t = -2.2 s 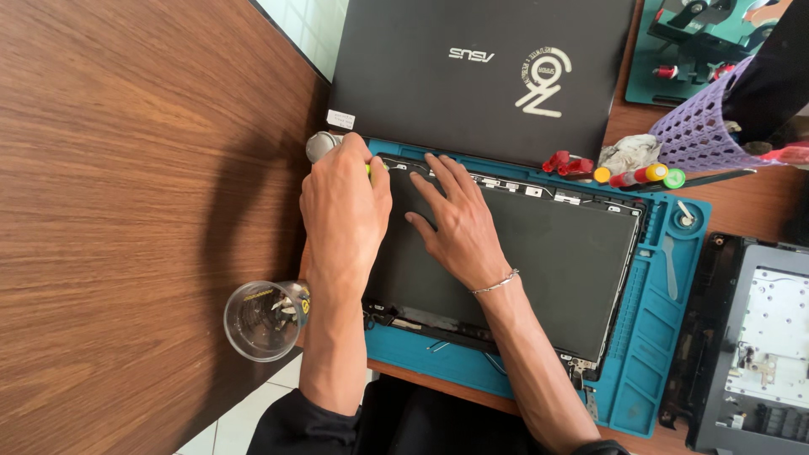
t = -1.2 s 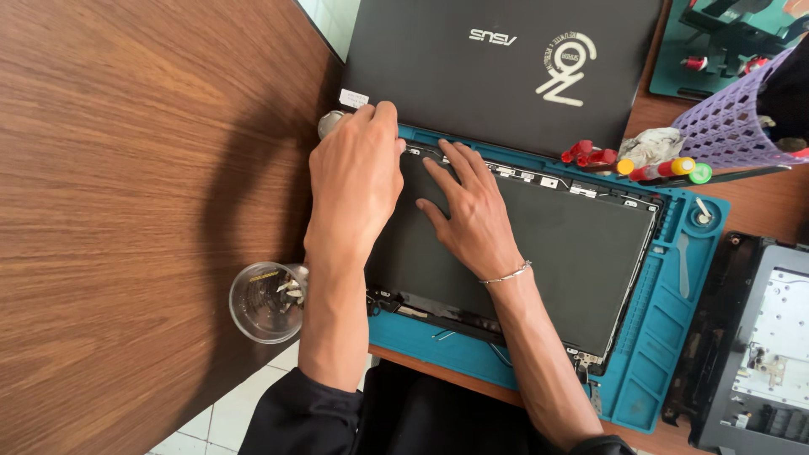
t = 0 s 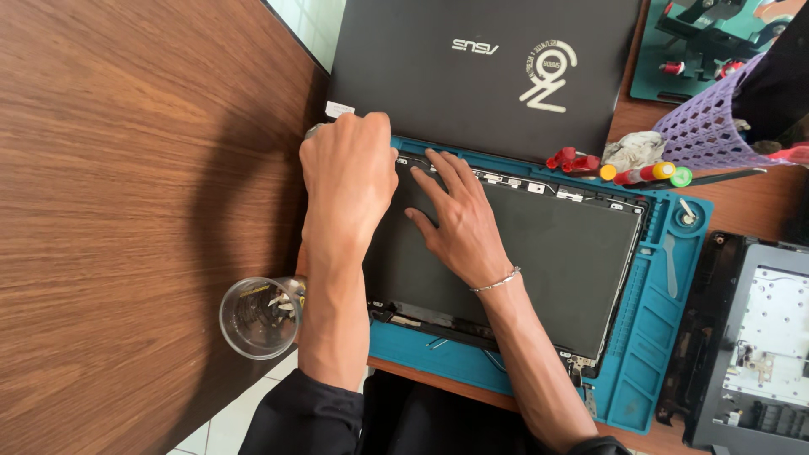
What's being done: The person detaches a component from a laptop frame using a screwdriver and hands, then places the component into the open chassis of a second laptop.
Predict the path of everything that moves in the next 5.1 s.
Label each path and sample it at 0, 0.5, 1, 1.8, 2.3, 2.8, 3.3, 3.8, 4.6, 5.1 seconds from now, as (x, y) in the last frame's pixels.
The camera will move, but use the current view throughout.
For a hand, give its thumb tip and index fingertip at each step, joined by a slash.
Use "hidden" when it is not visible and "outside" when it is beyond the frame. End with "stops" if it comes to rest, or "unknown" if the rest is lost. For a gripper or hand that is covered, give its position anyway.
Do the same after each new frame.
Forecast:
left hand: (392, 147)/(375, 148) (399, 139)/(381, 147) (395, 147)/(391, 147) (389, 143)/(390, 137) (396, 152)/(390, 149) (400, 149)/(391, 143) (390, 143)/(389, 139) (396, 151)/(395, 150) stops

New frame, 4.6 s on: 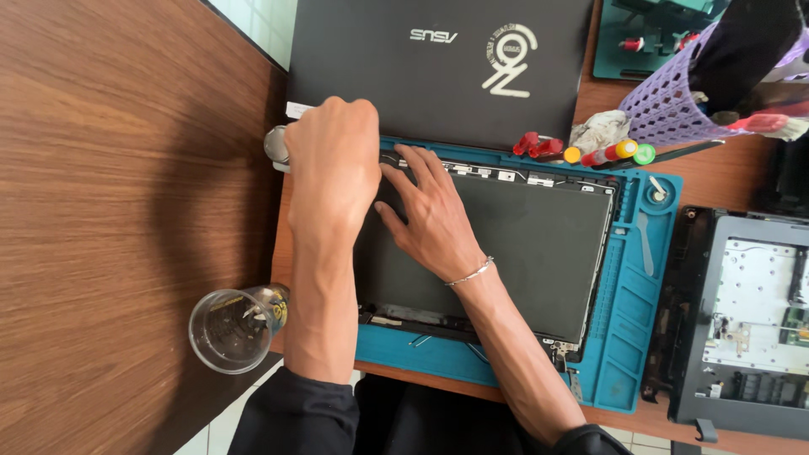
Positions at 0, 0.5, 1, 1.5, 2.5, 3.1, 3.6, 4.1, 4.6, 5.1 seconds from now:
green-handled screwdriver: hidden hidden hidden (343, 191) (352, 233) (363, 248) (496, 343) (542, 384) (550, 391) hidden
left hand: (358, 140)/(355, 141) (360, 150)/(356, 147) (351, 151)/(348, 150) (360, 176)/(339, 201) (343, 247)/(343, 219) (353, 259)/(359, 241) (497, 350)/(491, 336) (551, 385)/(537, 381) (566, 389)/(552, 388) (578, 393)/(583, 385)
right hand: (384, 208)/(384, 166) (384, 208)/(384, 166) (386, 206)/(387, 165) (413, 217)/(418, 179) (607, 307)/(626, 278) (603, 328)/(627, 295) (596, 394)/(589, 371) (582, 410)/(581, 394) stops

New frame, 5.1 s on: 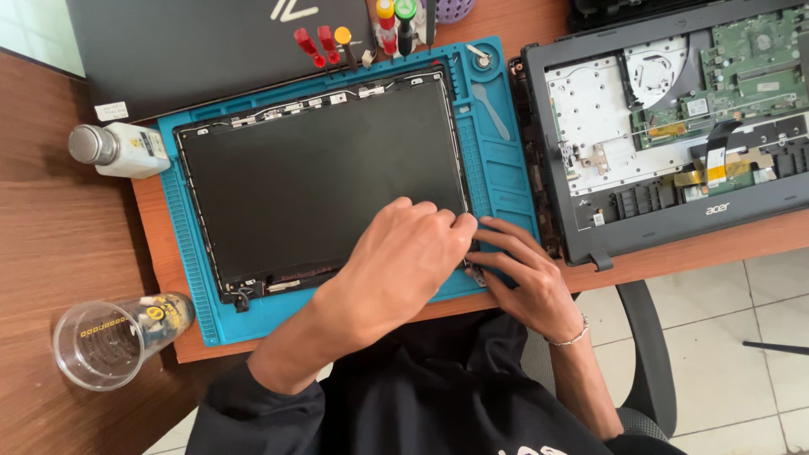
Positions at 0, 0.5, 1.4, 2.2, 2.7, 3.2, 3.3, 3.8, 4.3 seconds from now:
green-handled screwdriver: hidden hidden hidden hidden hidden hidden (416, 227) (197, 224) (190, 221)
left hand: (446, 249)/(447, 240) (457, 250)/(452, 245) (438, 251)/(449, 224) (439, 247)/(440, 243) (437, 242)/(436, 232) (432, 235)/(430, 231) (413, 231)/(404, 230) (195, 237)/(200, 228) (179, 232)/(203, 212)
right hand: (481, 271)/(471, 257) (481, 271)/(475, 254) (484, 267)/(474, 250) (483, 262)/(474, 248) (481, 272)/(466, 247) (475, 265)/(474, 250) (475, 265)/(474, 250) (461, 267)/(466, 204) (454, 269)/(466, 189)

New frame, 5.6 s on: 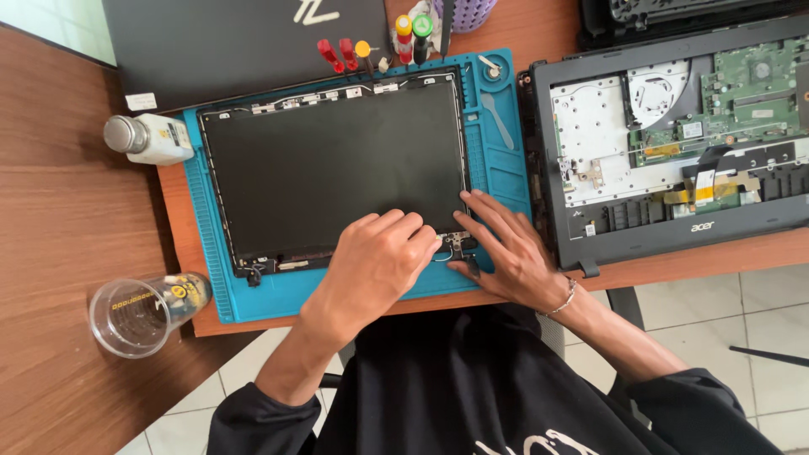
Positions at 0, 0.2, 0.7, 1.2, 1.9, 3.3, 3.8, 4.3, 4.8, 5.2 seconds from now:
left hand: (435, 242)/(418, 249) (437, 245)/(422, 248) (446, 248)/(444, 237) (446, 238)/(446, 229) (441, 245)/(443, 224) (455, 258)/(449, 233) (450, 245)/(454, 234) (441, 254)/(451, 235) (440, 240)/(445, 231) (437, 237)/(440, 227)
right hand: (453, 265)/(458, 213) (453, 266)/(458, 213) (459, 260)/(464, 221) (464, 261)/(465, 215) (455, 268)/(479, 254) (470, 261)/(466, 230) (479, 262)/(469, 229) (477, 262)/(465, 228) (481, 264)/(465, 241) (497, 254)/(466, 233)

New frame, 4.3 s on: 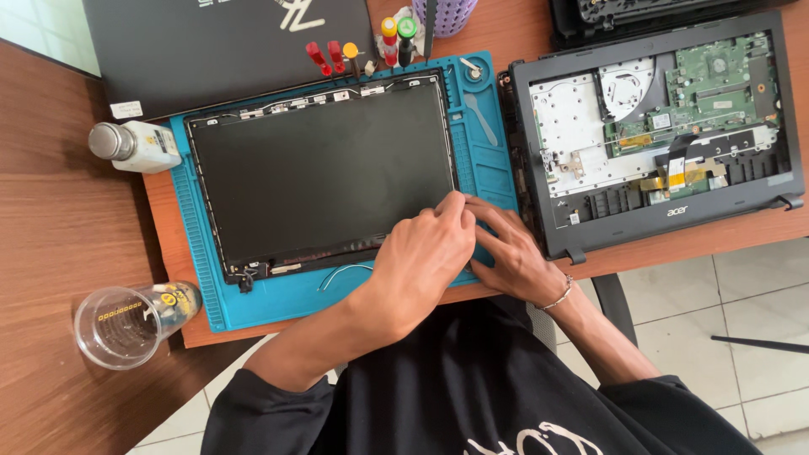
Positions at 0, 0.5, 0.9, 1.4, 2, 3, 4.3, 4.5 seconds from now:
green-handled screwdriver: hidden hidden hidden hidden hidden (395, 237) (312, 239) (261, 247)
left hand: (437, 245)/(446, 227) (436, 232)/(440, 223) (432, 230)/(435, 219) (433, 239)/(432, 230) (423, 234)/(425, 226) (401, 237)/(386, 240) (311, 243)/(305, 238) (257, 249)/(258, 246)
right hand: (472, 255)/(459, 221) (476, 255)/(460, 232) (491, 245)/(460, 225) (484, 240)/(459, 223) (482, 235)/(457, 224) (465, 233)/(455, 226) (441, 207)/(448, 167) (442, 200)/(448, 154)

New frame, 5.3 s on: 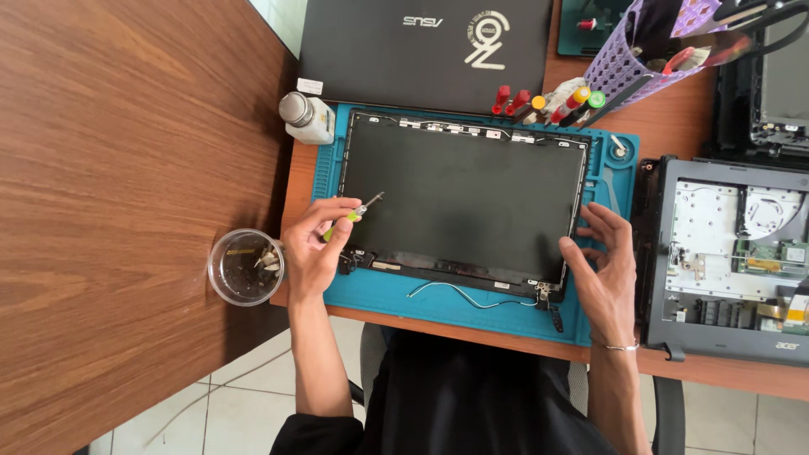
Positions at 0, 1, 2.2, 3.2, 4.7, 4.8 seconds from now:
green-handled screwdriver: (351, 217) (360, 231) (337, 216) (338, 155) (341, 193) (338, 191)
laptop screen assembly: (460, 205) (464, 228) stops
left hand: (350, 219)/(355, 212) (358, 236)/(353, 233) (338, 223)/(333, 219) (340, 154)/(336, 160) (340, 196)/(340, 194) (334, 197)/(338, 197)
right hand: (563, 241)/(591, 206) (566, 265)/(593, 230) (374, 208)/(378, 170) (368, 118)/(366, 115) (574, 228)/(601, 194) (574, 228)/(601, 194)

